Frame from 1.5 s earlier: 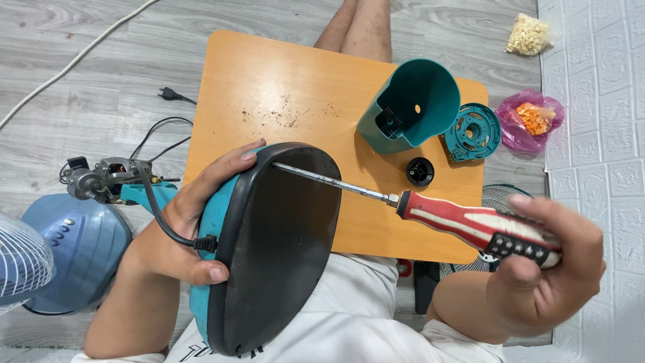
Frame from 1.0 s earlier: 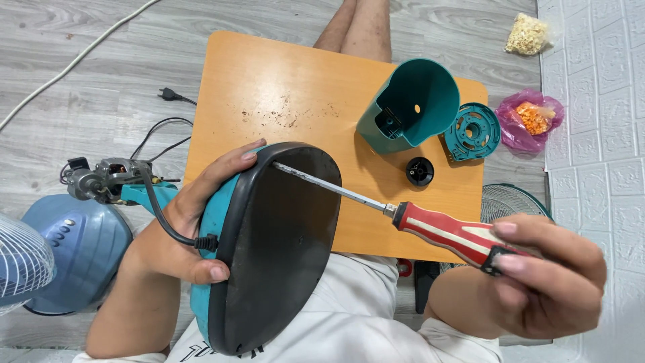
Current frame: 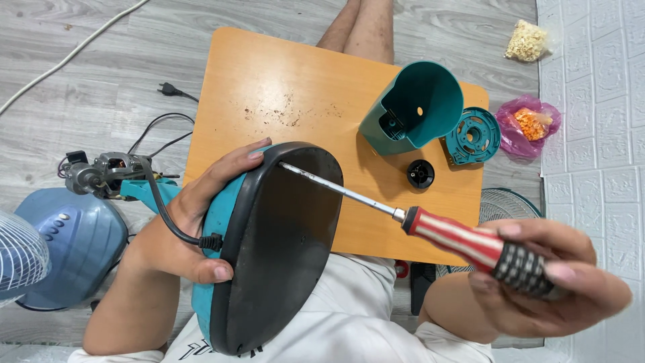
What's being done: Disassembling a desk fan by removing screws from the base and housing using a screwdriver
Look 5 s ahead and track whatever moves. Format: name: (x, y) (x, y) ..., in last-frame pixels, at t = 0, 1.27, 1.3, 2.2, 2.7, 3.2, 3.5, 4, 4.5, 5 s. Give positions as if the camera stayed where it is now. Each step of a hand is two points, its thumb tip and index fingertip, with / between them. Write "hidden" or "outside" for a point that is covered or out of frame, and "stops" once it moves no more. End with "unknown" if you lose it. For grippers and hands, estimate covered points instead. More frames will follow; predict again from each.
teal desk fan body with black base and motor: (254, 240) (255, 239) (256, 239) (256, 240) (252, 241) (253, 239) (255, 239) (259, 225) stops
screwdriver with stars-and-stripes handle: (428, 226) (449, 245) (449, 245) (424, 272) (435, 250) (436, 244) (452, 244) (496, 226) (497, 219) (498, 228)
small silver screw: hidden hidden hidden hidden hidden (276, 170) (287, 177) (385, 164) (418, 169) (419, 174)
left hand: (233, 278)/(264, 163) (222, 289)/(254, 172) (221, 289)/(253, 172) (225, 289)/(257, 172) (224, 284)/(258, 168) (224, 282)/(258, 167) (225, 284)/(257, 166) (228, 261)/(256, 148) (226, 256)/(254, 141) (222, 259)/(251, 143)
right hand: (476, 279)/(559, 267) (525, 300)/(567, 283) (525, 299)/(566, 280) (480, 351)/(500, 299) (474, 306)/(548, 297) (478, 301)/(553, 313) (507, 291)/(574, 304) (558, 263)/(592, 276) (536, 240)/(566, 249) (533, 251)/(567, 264)

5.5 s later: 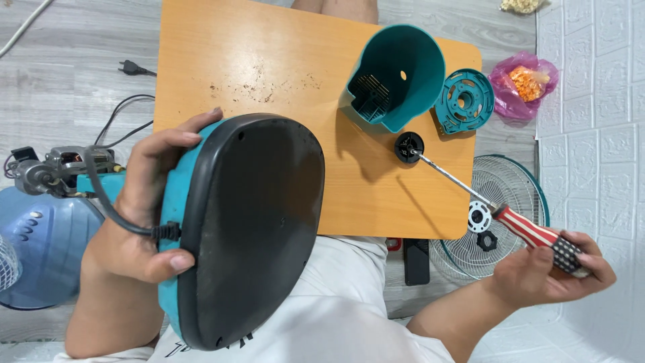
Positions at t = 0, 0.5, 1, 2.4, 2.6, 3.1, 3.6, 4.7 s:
teal desk fan body with black base and motor: (224, 224) (225, 228) (213, 232) (218, 227) (221, 225) (224, 221) (226, 221) (230, 197)
screwdriver with stars-and-stripes handle: (504, 215) (484, 226) (409, 217) (394, 170) (375, 170) (354, 166) stops
small silver screw: (412, 151) (336, 188) (231, 228) (177, 248) (179, 245) (181, 241) (184, 242) hidden
left hand: (190, 259)/(197, 141) (173, 271)/(179, 225) (160, 284)/(199, 229) (190, 260)/(196, 243) (190, 259)/(198, 241) (192, 252)/(201, 236) (192, 252)/(206, 238) (197, 255)/(206, 234)
right hand: (551, 248)/(584, 260) (562, 263)/(597, 256) (495, 246)/(528, 221) (406, 214)/(430, 226) (383, 209)/(401, 225) (353, 224)/(368, 214) outside (207, 248)/(200, 243)

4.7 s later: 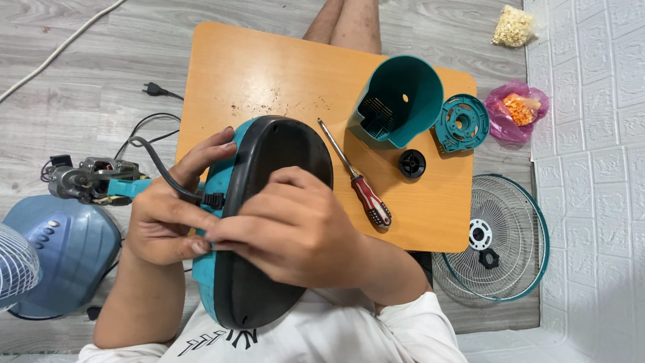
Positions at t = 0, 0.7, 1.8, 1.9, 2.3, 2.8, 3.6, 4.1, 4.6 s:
teal desk fan body with black base and motor: (245, 197) (248, 211) (248, 211) (248, 212) (247, 213) (250, 212) (237, 224) (283, 195) (246, 222)
screwdriver with stars-and-stripes handle: (356, 176) (356, 176) (356, 176) (356, 176) (356, 176) (358, 173) (408, 202) (406, 202) (406, 196)
small silver screw: hidden (439, 169) (412, 160) (414, 161) hidden hidden hidden hidden hidden
left hand: (213, 249)/(222, 230) (203, 250)/(202, 218) (197, 255)/(195, 223) (198, 256)/(195, 224) (194, 234)/(168, 226) (211, 243)/(211, 134) (222, 161)/(224, 142) (367, 167)/(322, 93) (260, 155)/(256, 88)
right hand: (225, 240)/(221, 233) (438, 173)/(440, 169) (410, 166)/(413, 159) (414, 165)/(416, 160) (417, 168)/(423, 167) (368, 205)/(380, 188) (451, 221)/(466, 221) (452, 219)/(466, 218) (445, 213)/(472, 214)

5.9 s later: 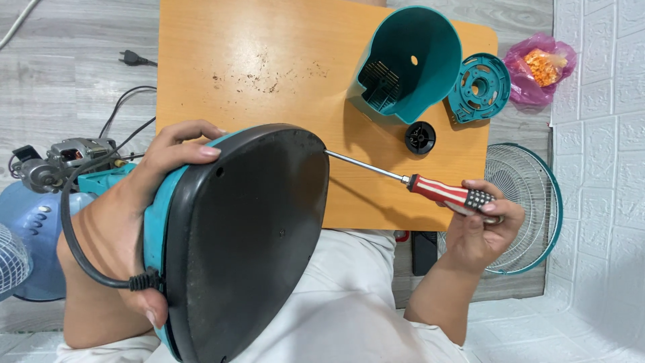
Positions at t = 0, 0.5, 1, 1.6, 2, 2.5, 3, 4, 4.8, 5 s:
teal desk fan body with black base and motor: (218, 236) (222, 234) (223, 235) (222, 235) (219, 234) (215, 239) (210, 247) (199, 264) (229, 245) (249, 237)
screwdriver with stars-and-stripes handle: (414, 184) (411, 197) (414, 196) (414, 193) (449, 196) (434, 182) (413, 174) (375, 153) stops
left hand: (206, 152)/(223, 142) (178, 310)/(220, 161) (175, 319)/(220, 165) (168, 327)/(216, 171) (147, 318)/(189, 168) (145, 314)/(165, 185) (144, 329)/(163, 209) (147, 342)/(171, 220) outside (209, 351)/(217, 346)
right hand: (473, 220)/(490, 210) (454, 237)/(481, 215) (472, 237)/(483, 210) (459, 232)/(494, 220) (522, 239)/(532, 220) (498, 206)/(504, 196) (454, 199)/(469, 192) (347, 206)/(361, 169) (321, 229)/(336, 143) (338, 225)/(363, 148)

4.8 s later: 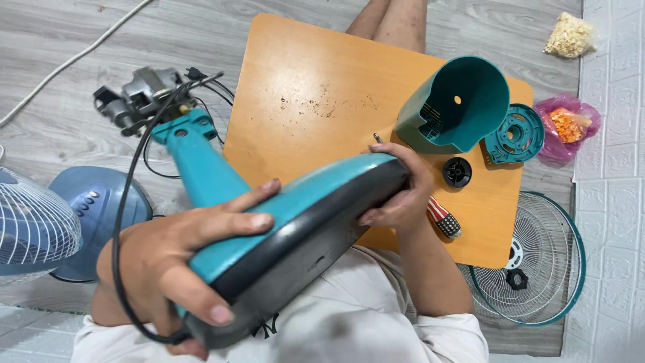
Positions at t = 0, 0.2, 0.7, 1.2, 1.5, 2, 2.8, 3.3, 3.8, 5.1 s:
teal desk fan body with black base and motor: (277, 224) (292, 222) (296, 221) (290, 223) (289, 228) (308, 213) (316, 201) (327, 192) (381, 205) (406, 187)
screwdriver with stars-and-stripes handle: (427, 198) (427, 198) (427, 198) (427, 198) (427, 198) (427, 198) (427, 198) (427, 198) (427, 198) (561, 263)
left hand: (219, 349)/(223, 313) (242, 325)/(263, 310) (246, 330)/(283, 244) (208, 161)/(214, 141) (239, 155)/(227, 125) (266, 128)/(252, 91) (286, 121)/(279, 92) (207, 98)/(211, 121) (412, 269)/(451, 178) (392, 223)/(444, 181)
right hand: (357, 225)/(377, 150) (370, 226)/(402, 156) (380, 243)/(412, 181) (373, 238)/(401, 181) (386, 243)/(404, 190) (410, 225)/(433, 190) (396, 230)/(442, 183) (390, 229)/(442, 175) (381, 231)/(431, 178) (543, 327)/(577, 326)

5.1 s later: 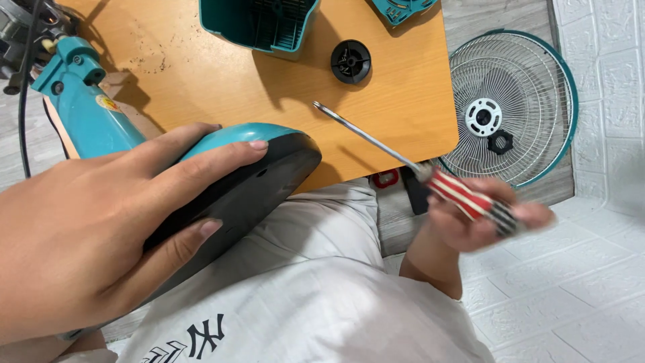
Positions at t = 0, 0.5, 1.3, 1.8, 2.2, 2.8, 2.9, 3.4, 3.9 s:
teal desk fan body with black base and motor: (192, 171) (187, 177) (157, 225) (144, 220) (143, 216) (145, 215) (145, 215) (174, 194) (186, 190)
screwdriver with stars-and-stripes handle: (425, 173) (435, 267) (379, 281) (401, 253) (399, 255) (410, 248) (421, 239) (429, 262) (424, 260)
left hand: (200, 222)/(249, 135) (211, 218)/(264, 133) (219, 221)/(259, 145) (218, 201)/(248, 115) (225, 192)/(255, 109) (228, 188)/(254, 104) (226, 190)/(255, 104) (222, 216)/(254, 117) (220, 211)/(252, 110)
right hand: (478, 231)/(511, 216) (515, 335)/(544, 324) (413, 339)/(443, 328) (485, 346)/(520, 314) (443, 323)/(494, 330) (463, 302)/(522, 345) (481, 303)/(540, 304) (499, 327)/(544, 336) (498, 324)/(546, 331)

